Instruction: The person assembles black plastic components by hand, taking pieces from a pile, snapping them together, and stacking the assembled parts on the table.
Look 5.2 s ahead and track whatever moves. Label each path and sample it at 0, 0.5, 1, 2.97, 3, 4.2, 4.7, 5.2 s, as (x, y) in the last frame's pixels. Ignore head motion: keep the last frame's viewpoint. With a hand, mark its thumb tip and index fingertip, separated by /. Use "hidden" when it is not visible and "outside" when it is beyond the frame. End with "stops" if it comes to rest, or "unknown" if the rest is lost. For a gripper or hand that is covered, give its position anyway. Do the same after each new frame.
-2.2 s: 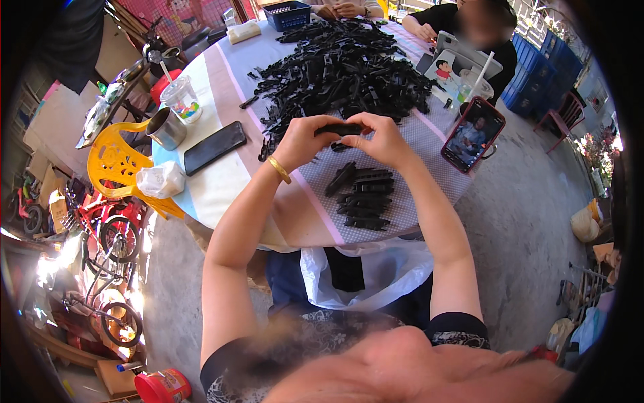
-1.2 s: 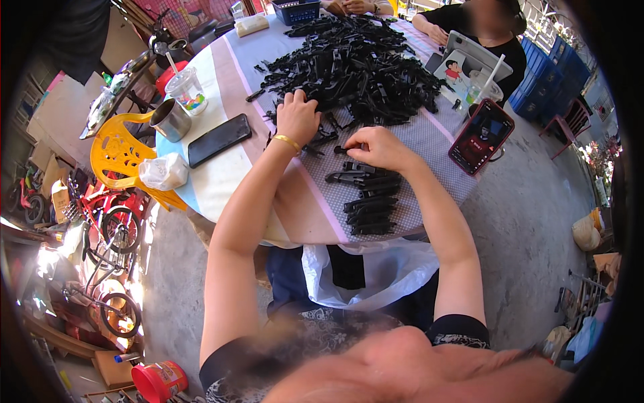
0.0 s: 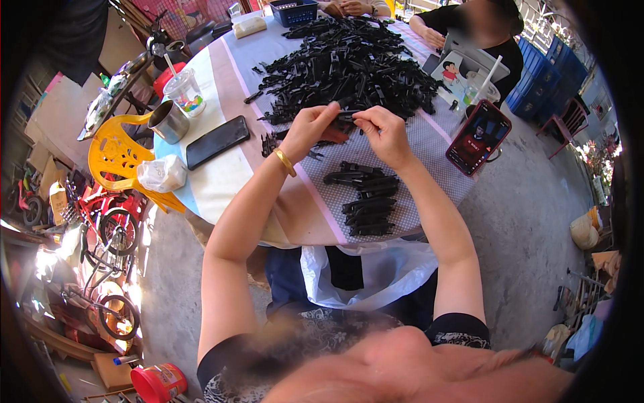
long black plastic piece: (340, 115) (342, 116) (349, 114) (347, 170) stops
long black plastic piece: hidden hidden hidden (321, 109) (320, 109) (352, 123) (350, 124) (362, 160)
left hand: (338, 110)/(343, 116) (346, 125)/(343, 111) (345, 119)/(344, 112) (326, 115)/(324, 101) (324, 116)/(323, 102) (342, 130)/(346, 112) (342, 130)/(345, 114) (356, 168)/(362, 154)
right hand: (357, 122)/(358, 116) (360, 118)/(359, 115) (356, 118)/(365, 104) (346, 141)/(344, 134) (347, 140)/(345, 133) (352, 136)/(357, 118) (352, 133)/(359, 118) (369, 122)/(364, 114)

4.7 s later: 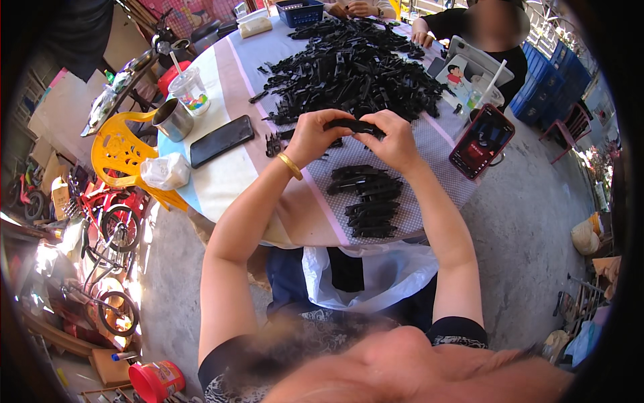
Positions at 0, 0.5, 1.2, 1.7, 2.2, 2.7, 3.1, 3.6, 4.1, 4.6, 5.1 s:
long black plastic piece: (355, 126) (366, 163) (369, 167) stops
long black plastic piece: hidden hidden (326, 119) (352, 118) (353, 123) (364, 128) (371, 151) (377, 164) stops
small black plastic clip: hidden (373, 140) (354, 126) (359, 118) hidden hidden hidden hidden hidden hidden hidden
long black plastic piece: hidden hidden hidden hidden hidden hidden hidden hidden (339, 116) (348, 127) (344, 126)
left hand: (347, 132)/(350, 117) (360, 171)/(366, 156) (325, 110)/(328, 102) (344, 118)/(351, 120) (348, 134)/(343, 122) (352, 139)/(350, 126) (362, 156)/(363, 145) (356, 109)/(353, 101) (345, 128)/(337, 110) (359, 141)/(349, 120) (356, 128)/(355, 118)
right hand: (357, 135)/(364, 120) (374, 124)/(369, 116) (362, 124)/(357, 113) (361, 123)/(360, 115) (356, 127)/(363, 105) (361, 137)/(362, 121) (388, 100)/(385, 101) (368, 134)/(374, 127) (363, 121)/(364, 120) (360, 120)/(356, 120) (358, 125)/(357, 124)

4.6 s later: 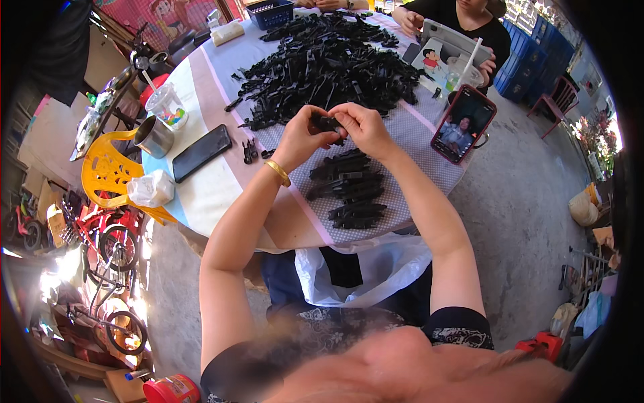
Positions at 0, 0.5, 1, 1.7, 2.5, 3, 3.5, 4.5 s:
long black plastic piece: (324, 124) (319, 124) (329, 122) (325, 123) (349, 155) stops
long black plastic piece: hidden hidden hidden hidden (337, 124) (334, 125) (322, 115) (338, 119)
left hand: (337, 137)/(325, 117) (332, 124)/(331, 114) (328, 129)/(327, 114) (326, 132)/(328, 120) (330, 133)/(332, 115) (329, 133)/(327, 119) (315, 106)/(317, 111) (326, 126)/(326, 116)
right hand: (335, 116)/(332, 116) (334, 121)/(333, 120) (334, 134)/(336, 114) (340, 126)/(338, 109) (341, 131)/(338, 117) (359, 106)/(357, 99) (341, 117)/(341, 99) (338, 130)/(337, 106)

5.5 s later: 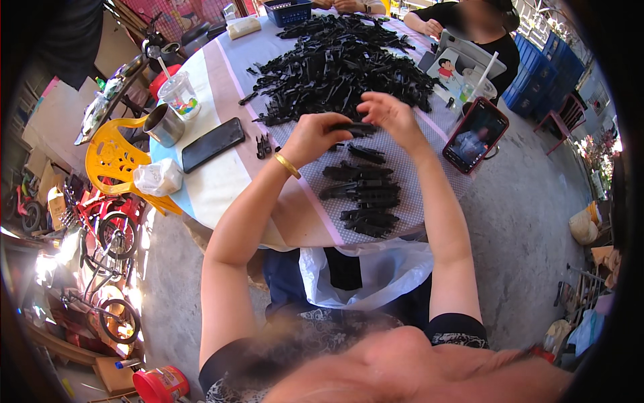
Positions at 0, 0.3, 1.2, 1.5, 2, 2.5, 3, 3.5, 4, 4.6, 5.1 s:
long black plastic piece: (355, 128) (368, 152) stops
long black plastic piece: hidden hidden (332, 114) (339, 109) (350, 104) (344, 114) (349, 122) (355, 132) (365, 150) stops
small black plastic clip: hidden hidden hidden hidden hidden hidden hidden hidden (383, 118) (370, 112) hidden
left hand: (347, 140)/(349, 125) (364, 163)/(362, 157) (337, 114)/(334, 103) (321, 104)/(329, 107) (332, 109)/(343, 106) (348, 122)/(343, 112) (341, 127)/(341, 114) (344, 136)/(346, 122) (359, 142)/(355, 141) (348, 129)/(349, 118) (347, 123)/(345, 112)
right hand: (370, 107)/(365, 102) (364, 125)/(376, 111) (354, 121)/(358, 112) (358, 119)/(356, 110) (361, 110)/(360, 113) (361, 111)/(362, 112) (354, 134)/(357, 113) (377, 102)/(367, 102) (386, 125)/(389, 113) (365, 120)/(374, 103) (348, 135)/(345, 117)

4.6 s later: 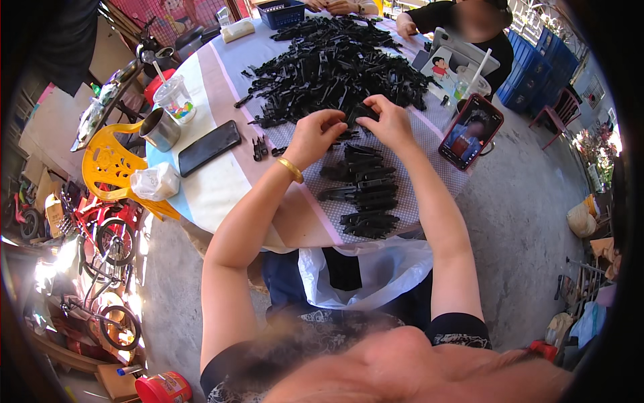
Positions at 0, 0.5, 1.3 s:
left hand: (344, 129)/(344, 118) (343, 123)/(340, 112) (335, 116)/(336, 114)
right hand: (360, 120)/(369, 103) (343, 135)/(340, 117) (364, 106)/(362, 98)

